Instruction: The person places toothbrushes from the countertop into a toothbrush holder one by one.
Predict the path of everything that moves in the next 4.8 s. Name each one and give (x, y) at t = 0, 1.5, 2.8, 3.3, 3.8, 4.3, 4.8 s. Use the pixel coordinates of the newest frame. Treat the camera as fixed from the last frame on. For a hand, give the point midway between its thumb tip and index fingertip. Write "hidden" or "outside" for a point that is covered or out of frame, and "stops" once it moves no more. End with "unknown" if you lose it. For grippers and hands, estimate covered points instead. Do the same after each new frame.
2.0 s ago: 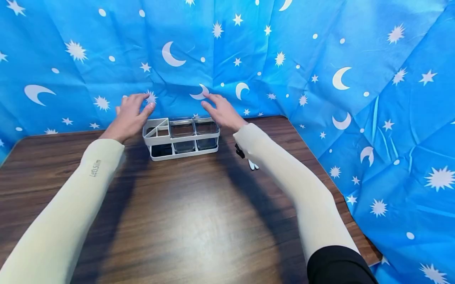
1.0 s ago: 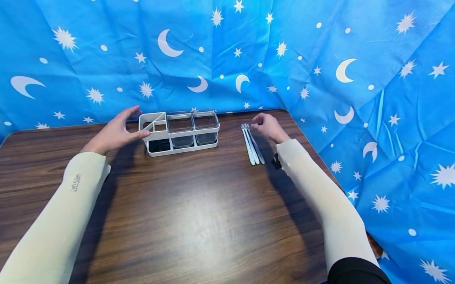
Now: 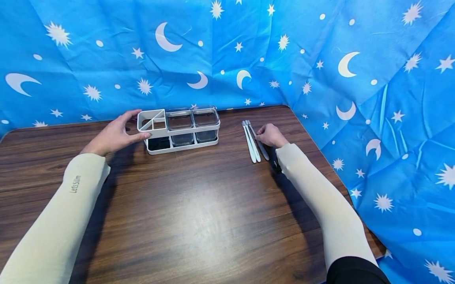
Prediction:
gray toothbrush: (259, 140) (226, 92) (161, 95) (151, 114) (152, 122) stops
right hand: (255, 137) (225, 92) (156, 92) (145, 110) (148, 123) (149, 126) (150, 126)

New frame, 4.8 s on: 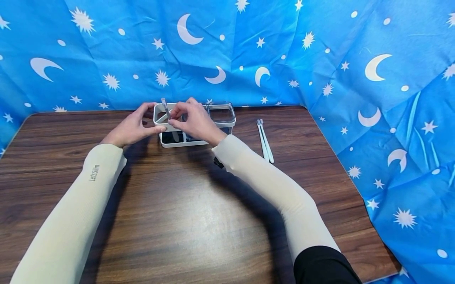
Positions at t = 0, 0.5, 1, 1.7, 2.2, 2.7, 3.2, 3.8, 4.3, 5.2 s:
white toothbrush: (267, 141) (267, 141) (267, 141) (267, 141) (267, 141) (267, 141) (268, 141) (268, 140) (270, 137) (270, 108)
right hand: (166, 119) (182, 110) (205, 102) (235, 102) (255, 112) (262, 123) (263, 133) (264, 135) (265, 133) (266, 104)

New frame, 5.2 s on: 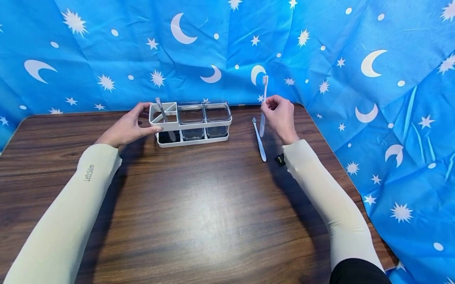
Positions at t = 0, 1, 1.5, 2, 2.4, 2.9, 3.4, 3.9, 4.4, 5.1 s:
white toothbrush: (264, 106) (252, 97) (240, 87) (223, 82) (203, 86) (176, 86) (168, 102) (168, 111) (168, 116) (168, 118)
right hand: (261, 102) (248, 93) (237, 86) (218, 82) (200, 86) (171, 85) (161, 98) (163, 107) (163, 114) (163, 117)

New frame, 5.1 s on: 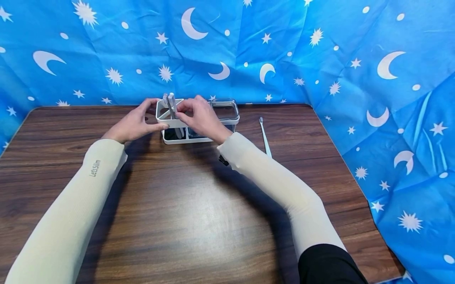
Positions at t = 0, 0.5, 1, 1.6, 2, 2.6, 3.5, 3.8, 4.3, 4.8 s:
white toothbrush: (265, 138) (265, 138) (265, 138) (265, 138) (265, 138) (265, 138) (272, 142) (273, 141) (275, 134) (279, 118)
right hand: (171, 114) (183, 108) (199, 102) (225, 101) (243, 104) (258, 117) (262, 133) (263, 134) (264, 127) (267, 109)

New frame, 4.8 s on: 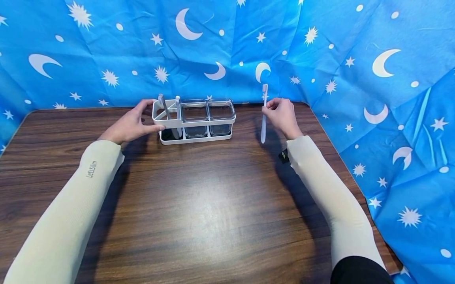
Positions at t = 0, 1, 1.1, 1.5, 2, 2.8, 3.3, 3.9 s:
white toothbrush: (264, 114) (231, 84) (224, 81) (202, 88) (180, 90) (167, 101) (165, 110) (165, 112)
right hand: (262, 108) (236, 85) (232, 85) (210, 90) (185, 90) (170, 100) (170, 109) (170, 111)

